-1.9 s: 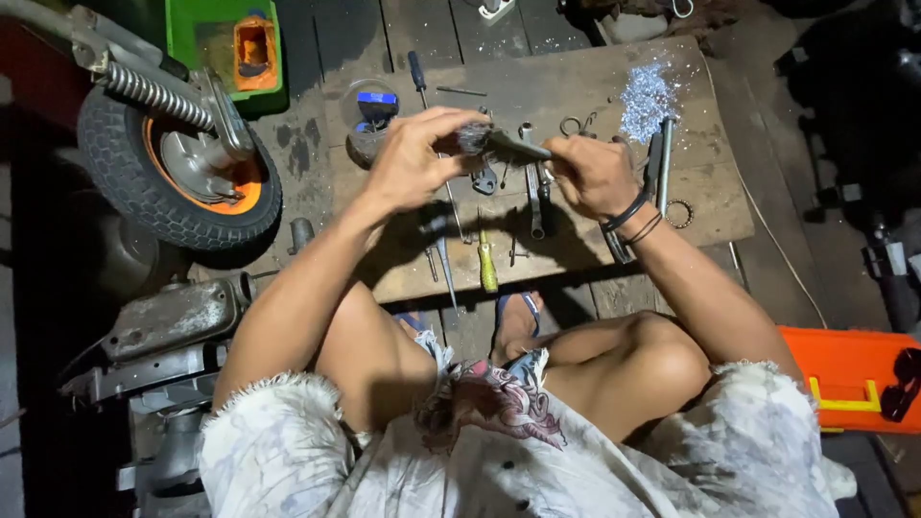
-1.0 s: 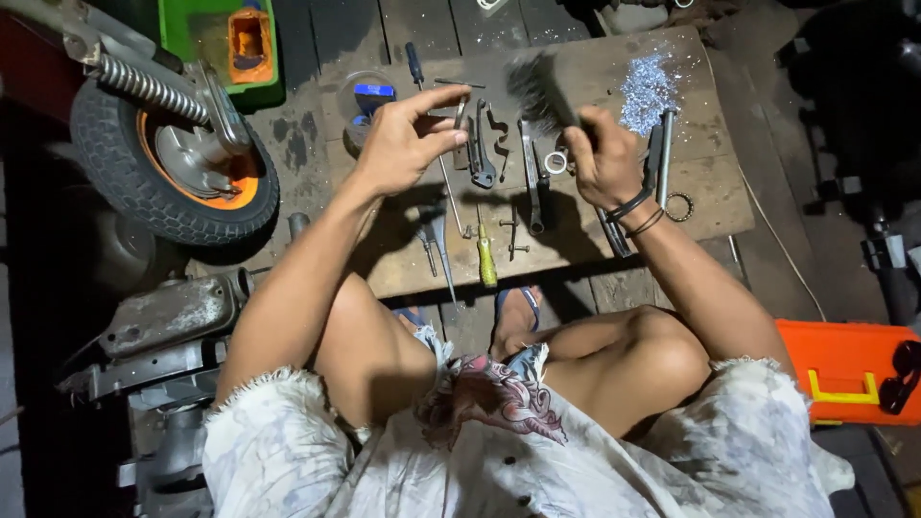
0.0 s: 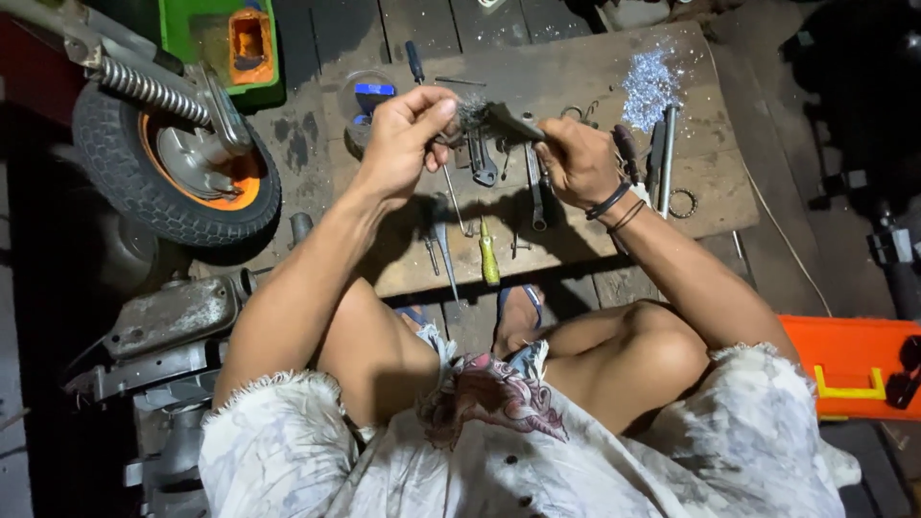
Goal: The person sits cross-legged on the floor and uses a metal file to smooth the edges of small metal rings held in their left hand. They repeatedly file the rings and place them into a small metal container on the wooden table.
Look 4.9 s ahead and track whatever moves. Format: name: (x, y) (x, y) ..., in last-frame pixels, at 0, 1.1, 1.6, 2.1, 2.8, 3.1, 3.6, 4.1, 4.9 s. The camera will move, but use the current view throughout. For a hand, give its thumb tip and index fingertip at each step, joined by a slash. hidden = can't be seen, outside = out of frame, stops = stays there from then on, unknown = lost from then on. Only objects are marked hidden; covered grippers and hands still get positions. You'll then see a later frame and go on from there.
wire brush with red handle: (518, 127) (520, 124) (518, 97) (562, 83) (524, 89) (517, 108) (533, 107) (511, 119) (534, 113)
small metal ring: (449, 121) (431, 91) (461, 99) (449, 89) (455, 109) (453, 103) (451, 109) (450, 100) (465, 107)
left hand: (450, 108)/(458, 104) (433, 71)/(439, 71) (458, 90)/(464, 93) (445, 79)/(441, 73) (454, 96)/(456, 92) (455, 89)/(453, 85) (449, 92)/(451, 89) (452, 88)/(450, 82) (469, 98)/(469, 94)
right hand: (542, 142)/(538, 131) (537, 139)/(535, 126) (532, 121)/(532, 107) (562, 103)/(562, 97) (530, 117)/(532, 108) (539, 126)/(535, 122) (551, 127)/(551, 110) (530, 134)/(529, 128) (555, 136)/(553, 123)

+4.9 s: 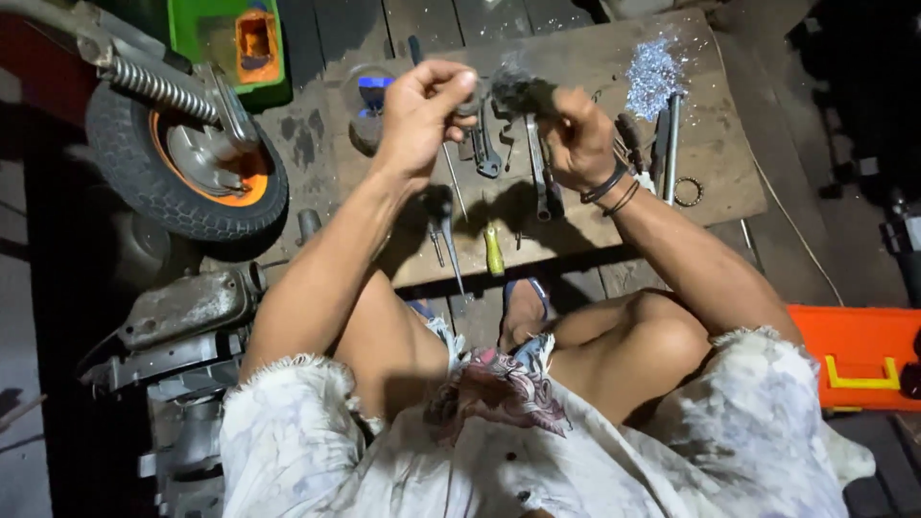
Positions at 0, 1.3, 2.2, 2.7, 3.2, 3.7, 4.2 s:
wire brush with red handle: (535, 98) (669, 101) (662, 87) (511, 93) (477, 118) (514, 113) (535, 105)
small metal ring: (468, 95) (366, 121) stops
small metal ring: (577, 101) (577, 101) (564, 89) (423, 94) (428, 129) (445, 127) (452, 119)
left hand: (470, 82)/(469, 78) (536, 94)/(531, 86) (558, 110)/(564, 77) (434, 120)/(429, 69) (451, 153)/(435, 98) (458, 152)/(444, 99) (460, 145)/(456, 94)
right hand: (557, 121)/(554, 107) (671, 103)/(675, 106) (650, 116)/(652, 111) (534, 111)/(536, 105) (515, 119)/(508, 121) (552, 117)/(547, 123) (563, 117)/(562, 111)

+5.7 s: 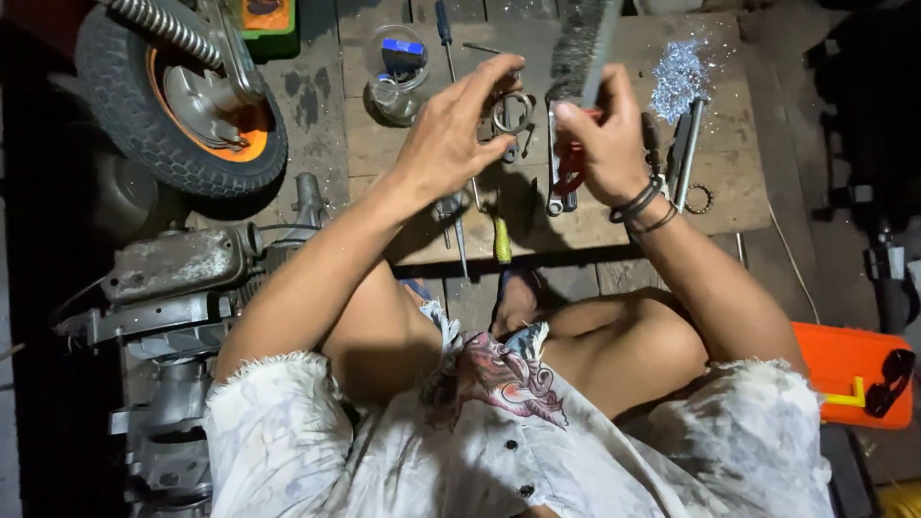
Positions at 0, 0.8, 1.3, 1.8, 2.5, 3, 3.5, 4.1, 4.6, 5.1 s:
wire brush with red handle: (587, 79) (585, 76) (560, 75) (541, 83) (547, 82) (527, 84) (543, 95) (533, 82) (545, 97) (547, 67)
small metal ring: (511, 112) (539, 112) (517, 96) (501, 97) (495, 90) (476, 76) (472, 72) (481, 73) (481, 78) (501, 97)
left hand: (513, 143)/(517, 65) (544, 149)/(540, 77) (522, 119)/(524, 82) (512, 119)/(507, 81) (499, 120)/(494, 68) (485, 107)/(475, 61) (476, 99)/(474, 47) (484, 104)/(476, 44) (482, 106)/(478, 49) (502, 121)/(504, 71)
right hand: (560, 103)/(578, 86) (557, 106)/(568, 82) (581, 104)/(576, 98) (569, 111)/(556, 101) (567, 108)/(561, 98) (548, 111)/(544, 101) (561, 122)/(562, 109) (551, 112)/(547, 100) (560, 123)/(565, 109) (563, 97)/(560, 86)

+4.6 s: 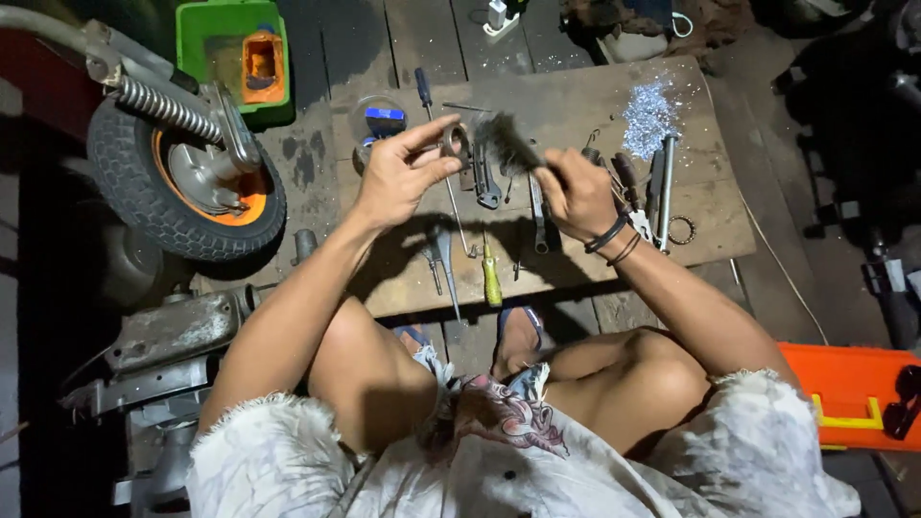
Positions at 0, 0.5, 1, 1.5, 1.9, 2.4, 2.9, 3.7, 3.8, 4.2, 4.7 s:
wire brush with red handle: (521, 150) (519, 125) (507, 145) (518, 146) (521, 136) (512, 148) (531, 143) (501, 168) (516, 165) (541, 160) (525, 172)
small metal ring: (456, 141) (476, 156) (460, 140) (457, 144) (469, 152) (460, 144) (447, 141) (459, 172) (459, 179) (463, 182) (472, 186)
left hand: (459, 166)/(451, 116) (479, 177)/(478, 133) (464, 165)/(453, 120) (458, 169)/(451, 125) (467, 176)/(460, 129) (466, 169)/(457, 119) (455, 169)/(447, 118) (459, 202)/(460, 137) (457, 203)/(460, 145) (469, 206)/(457, 143) (465, 217)/(461, 153)
right hand: (538, 172)/(541, 159) (536, 150)/(533, 140) (526, 169)/(525, 155) (540, 167)/(536, 154) (544, 159)/(536, 147) (529, 166)/(527, 156) (547, 165)/(547, 156) (536, 176)/(529, 167) (549, 175)/(543, 166) (564, 169)/(561, 165) (549, 182)/(539, 169)

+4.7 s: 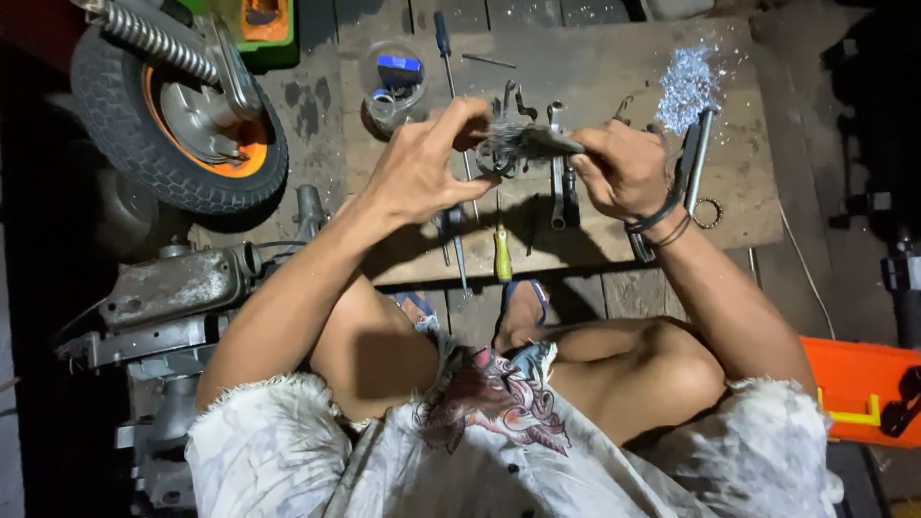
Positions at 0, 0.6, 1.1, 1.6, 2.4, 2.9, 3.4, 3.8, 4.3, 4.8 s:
wire brush with red handle: (550, 142) (563, 137) (614, 91) (583, 89) (572, 96) (541, 134) (573, 102) (596, 81) (546, 99) (532, 114)
small metal ring: (492, 155) (484, 149) (487, 144) (518, 135) (502, 123) (487, 137) (483, 134) (476, 112) (485, 111) (486, 117)
left hand: (482, 189)/(483, 118) (475, 180)/(471, 122) (484, 166)/(474, 105) (507, 159)/(522, 104) (494, 114)/(504, 101) (478, 137)/(500, 131) (475, 122)/(485, 113) (477, 128)/(479, 81) (477, 125)/(478, 96) (488, 134)/(485, 106)
right hand: (576, 155)/(566, 140) (589, 149)/(582, 138) (621, 115)/(622, 109) (533, 136)/(570, 111) (523, 155)/(559, 112) (572, 148)/(569, 135) (593, 126)/(591, 120) (602, 109)/(599, 105) (572, 127)/(569, 109) (561, 133)/(558, 117)

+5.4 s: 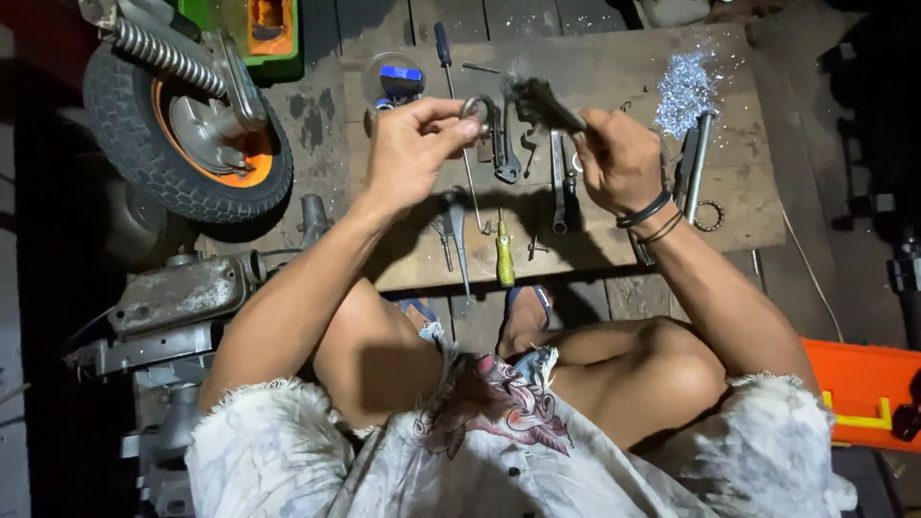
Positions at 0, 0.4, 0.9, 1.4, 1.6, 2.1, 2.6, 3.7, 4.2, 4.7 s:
wire brush with red handle: (554, 111) (554, 116) (554, 101) (527, 119) (564, 116) (613, 79) (577, 89) (566, 79) (541, 80) (554, 111)
small metal ring: (479, 115) (485, 119) (509, 128) (496, 133) (478, 116) (497, 129) (522, 123) (489, 100) (506, 113) (490, 103)
left hand: (474, 127)/(471, 106) (477, 129)/(477, 106) (505, 143)/(504, 119) (495, 146)/(496, 131) (472, 128)/(474, 104) (491, 132)/(492, 119) (510, 142)/(506, 114) (480, 119)/(487, 108) (502, 126)/(501, 124) (493, 118)/(491, 112)
right hand: (583, 134)/(579, 121) (580, 138)/(574, 123) (583, 129)/(581, 116) (561, 137)/(558, 127) (595, 137)/(592, 127) (612, 123)/(609, 97) (536, 118)/(565, 105) (585, 114)/(580, 104) (567, 117)/(563, 108) (576, 137)/(577, 124)

